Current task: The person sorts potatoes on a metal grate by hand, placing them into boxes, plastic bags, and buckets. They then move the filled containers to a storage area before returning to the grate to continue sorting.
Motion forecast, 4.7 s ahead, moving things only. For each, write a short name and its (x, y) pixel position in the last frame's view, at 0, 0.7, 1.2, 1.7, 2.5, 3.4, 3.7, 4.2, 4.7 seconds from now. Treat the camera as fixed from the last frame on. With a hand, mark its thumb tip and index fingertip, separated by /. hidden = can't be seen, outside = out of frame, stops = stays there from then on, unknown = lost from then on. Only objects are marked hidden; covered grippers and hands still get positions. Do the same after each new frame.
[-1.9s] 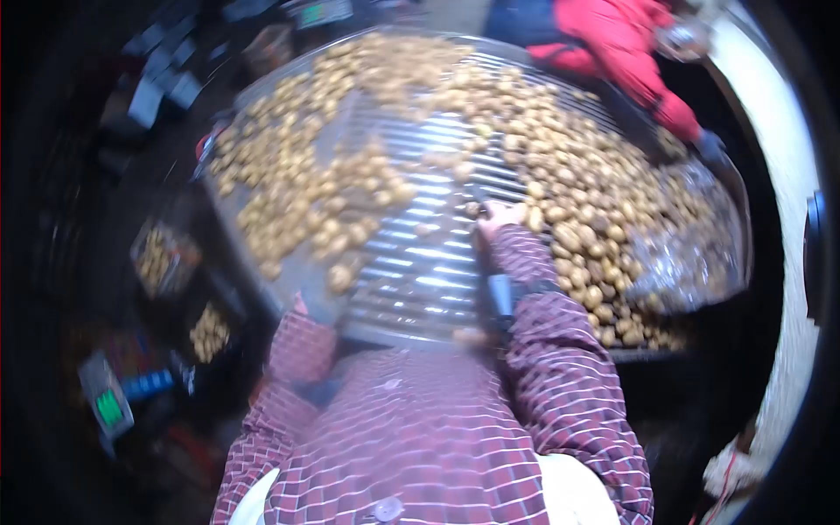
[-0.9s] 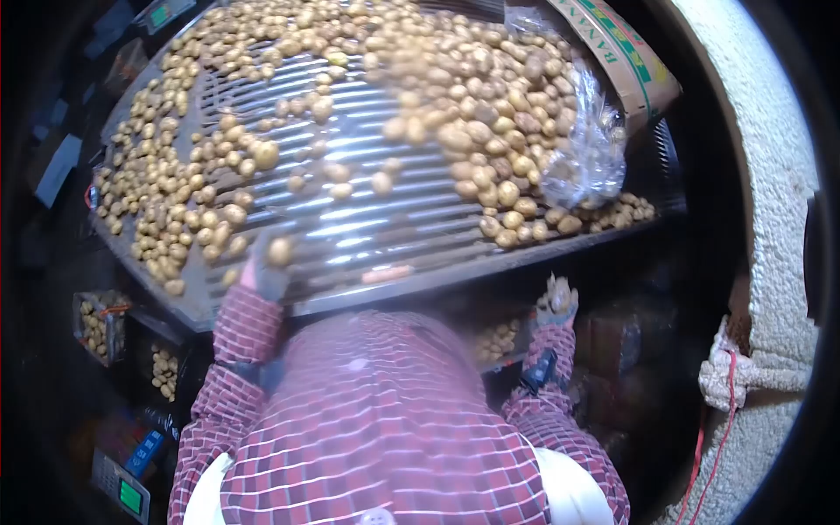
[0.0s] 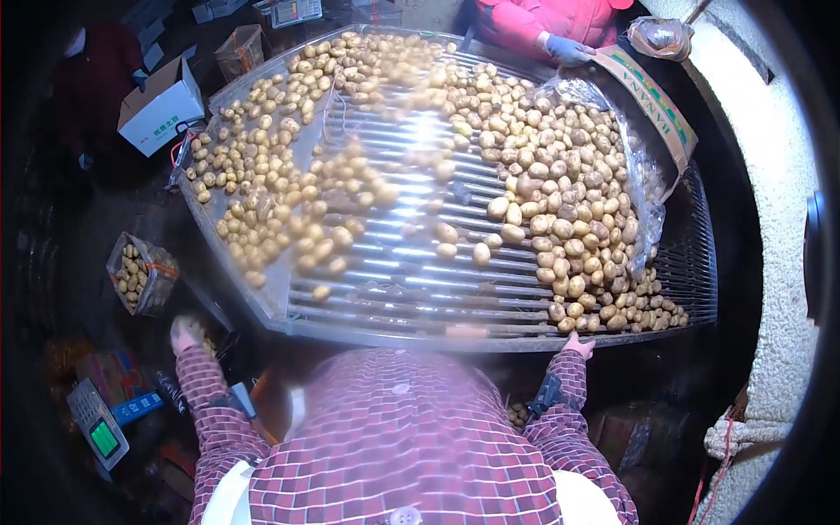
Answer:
clear plastic bag: (635, 177) (635, 177) (635, 177) (635, 177) (635, 177) (635, 177) (635, 177) (561, 108) (638, 97)
large round yellow potato: hidden (387, 200) (373, 207) (337, 236) (284, 409) hidden hidden hidden hidden
left hand: (181, 314)/(183, 310) (396, 211)/(391, 191) (377, 229)/(369, 191) (340, 258)/(328, 226) (266, 406)/(263, 403) (409, 200)/(413, 179) (407, 215)/(414, 197) (404, 200)/(401, 192) (501, 125)/(501, 128)
right hand: (570, 331)/(592, 337) (562, 321)/(574, 325) (504, 205)/(518, 188) (479, 238)/(488, 216) (465, 232)/(473, 214) (493, 289)/(506, 268) (508, 260)/(516, 245) (501, 187)/(502, 196) (513, 195)/(510, 189)

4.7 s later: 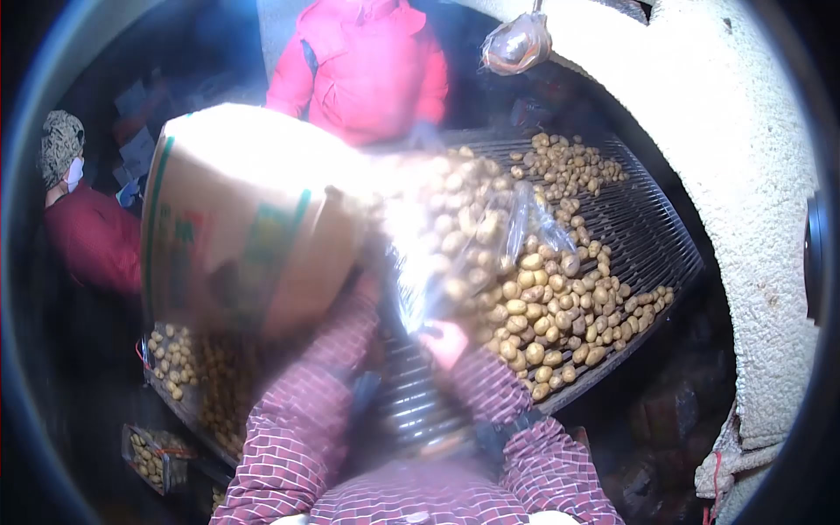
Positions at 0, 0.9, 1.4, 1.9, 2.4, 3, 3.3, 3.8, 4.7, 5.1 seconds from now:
clear plastic bag: (453, 236) (393, 338) (426, 253) (351, 388) (272, 441) (325, 359) (426, 251) (360, 259) (318, 374) (292, 360)
left hand: (378, 264)/(383, 262) (353, 330)/(359, 325) (346, 232)/(349, 228) (272, 353)/(279, 336) (190, 343)/(193, 335) (264, 386)/(255, 344) (289, 392)/(285, 364) (316, 358)/(304, 335) (196, 302)/(197, 288) (131, 300)/(123, 284)
right hand: (412, 335)/(411, 326) (420, 470)/(411, 466) (451, 456)/(436, 452) (417, 501)/(414, 501) (414, 355)/(409, 351) (370, 239)/(361, 228) (383, 78)/(378, 56) (495, 16)/(500, 2) (556, 196)/(557, 198) (565, 214)/(563, 218)

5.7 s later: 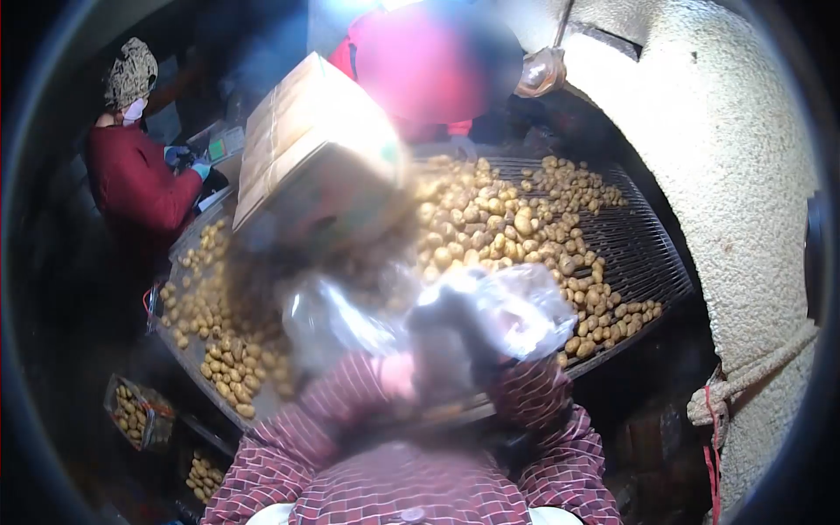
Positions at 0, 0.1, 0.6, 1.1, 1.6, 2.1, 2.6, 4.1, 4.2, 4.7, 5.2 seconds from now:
clear plastic bag: (433, 319) (454, 320) (471, 303) (464, 290) (419, 326) (368, 344) (366, 297) (254, 512) outside outside outside
cardboard banana box with green print: (319, 157) (319, 157) (319, 157) (319, 157) (319, 157) (319, 157) (185, 257) outside outside hidden hidden
left hand: (441, 403)/(471, 372) (443, 415)/(466, 392) (434, 391)/(439, 378) (432, 372)/(439, 362) (405, 329)/(416, 315) (356, 364)/(371, 350) (229, 366)/(214, 351) outside outside outside outside
right hand: (463, 329)/(453, 293) (482, 309)/(475, 273) (479, 315)/(468, 302) (450, 316)/(436, 300) (427, 312)/(399, 309) (356, 347)/(353, 327) (356, 311)/(347, 301) (263, 522)/(255, 518) outside outside outside

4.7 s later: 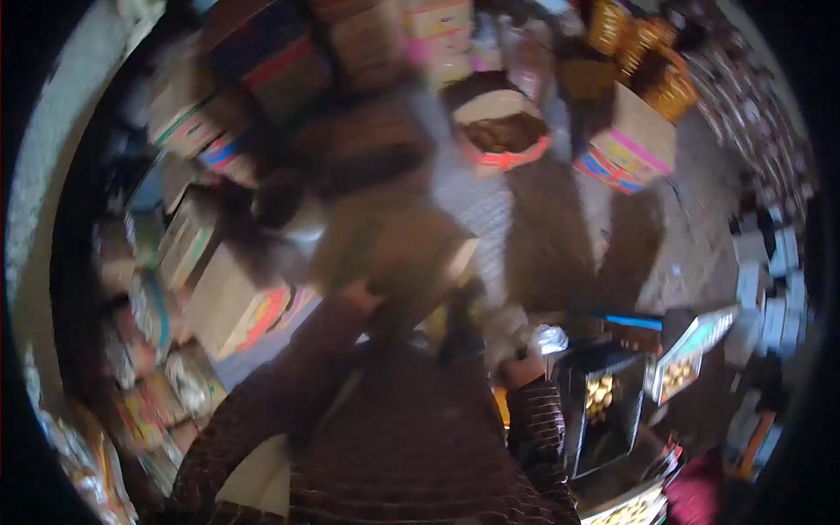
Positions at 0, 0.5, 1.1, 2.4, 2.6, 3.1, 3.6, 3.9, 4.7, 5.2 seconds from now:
clear plastic bag: (518, 339) (527, 236) (373, 173) (364, 71) (362, 98) (459, 61) (418, 92) (392, 103) (358, 112) (318, 155)
cardboard banana box with green print: (391, 256) (365, 220) (174, 201) (209, 147) (249, 200) (360, 102) (353, 125) (351, 127) (340, 142) (334, 123)
left hand: (385, 297)/(384, 279) (366, 272)/(361, 265) (211, 280)/(200, 265) (198, 195)/(191, 193) (197, 283)/(198, 284) (298, 135)/(303, 138) (309, 163)/(315, 170) (320, 163)/(322, 165) (313, 180)/(316, 184) (313, 148)/(292, 153)
right hand: (504, 347)/(509, 325) (519, 256)/(518, 236) (374, 184)/(375, 179) (360, 79)/(361, 75) (358, 104)/(361, 103) (447, 76)/(452, 73) (414, 96)/(417, 92) (385, 97)/(388, 90) (351, 142)/(348, 138) (322, 159)/(315, 154)

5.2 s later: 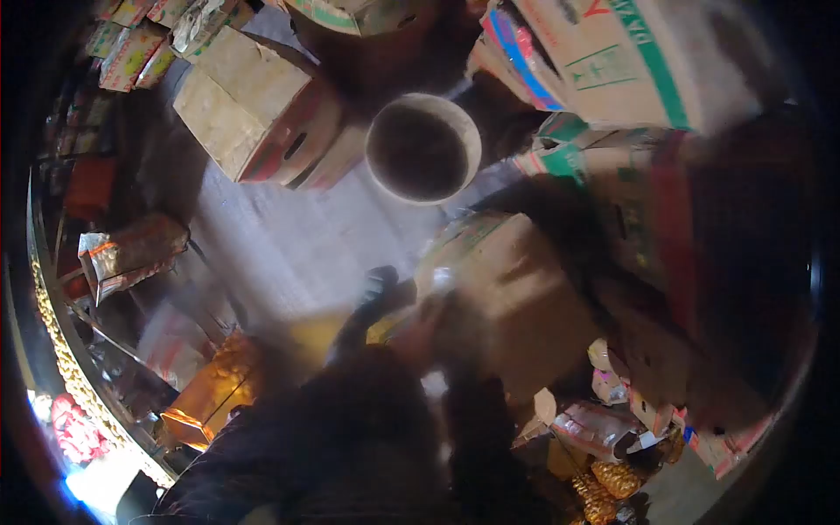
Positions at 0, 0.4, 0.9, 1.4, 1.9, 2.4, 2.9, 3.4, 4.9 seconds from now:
clear plastic bag: (453, 315) (406, 367) (444, 467) (446, 462) (685, 283) (708, 278) (566, 256) (341, 289) (294, 178)
left hand: (444, 357)/(450, 300) (396, 352)/(391, 327) (443, 484)/(458, 443) (365, 439)/(366, 402) (471, 425)/(465, 370) (719, 315)/(724, 251) (436, 336)/(434, 313) (328, 355)/(334, 347) (265, 336)/(271, 332)
right hand: (442, 330)/(459, 304) (384, 391)/(406, 350) (409, 475)/(431, 444) (428, 477)/(441, 455) (691, 303)/(703, 287) (669, 258)/(682, 245) (586, 279)/(602, 255) (354, 284)/(350, 265) (292, 181)/(296, 163)

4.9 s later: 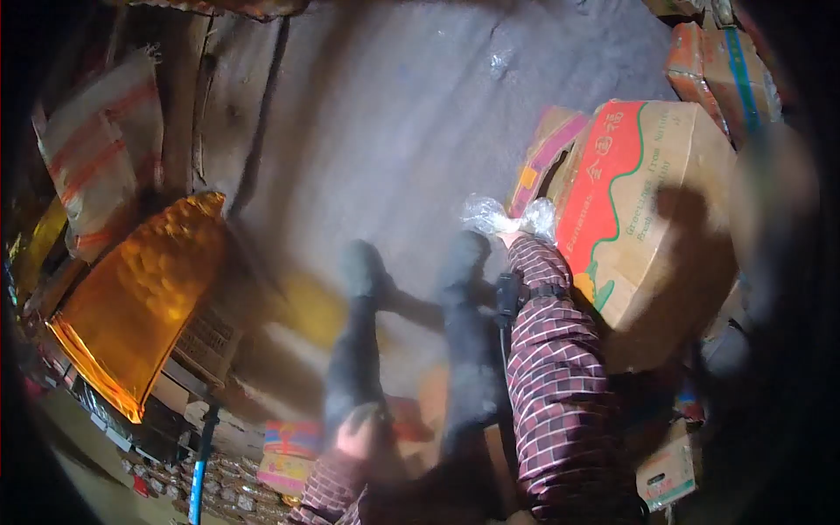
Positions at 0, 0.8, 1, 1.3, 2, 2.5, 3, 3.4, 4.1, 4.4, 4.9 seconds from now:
clear plastic bag: (505, 217) (545, 234) (535, 230) (531, 251) hidden hidden hidden hidden hidden hidden hidden
left hand: (373, 416)/(377, 408) (393, 422)/(403, 416) (407, 410)/(419, 410) (410, 414)/(417, 405) (131, 378)/(132, 370) unknown
right hand: (505, 222)/(523, 208) (528, 235)/(534, 230) (540, 227)/(547, 227) (528, 251)/(537, 241) (363, 289)/(392, 228) unknown

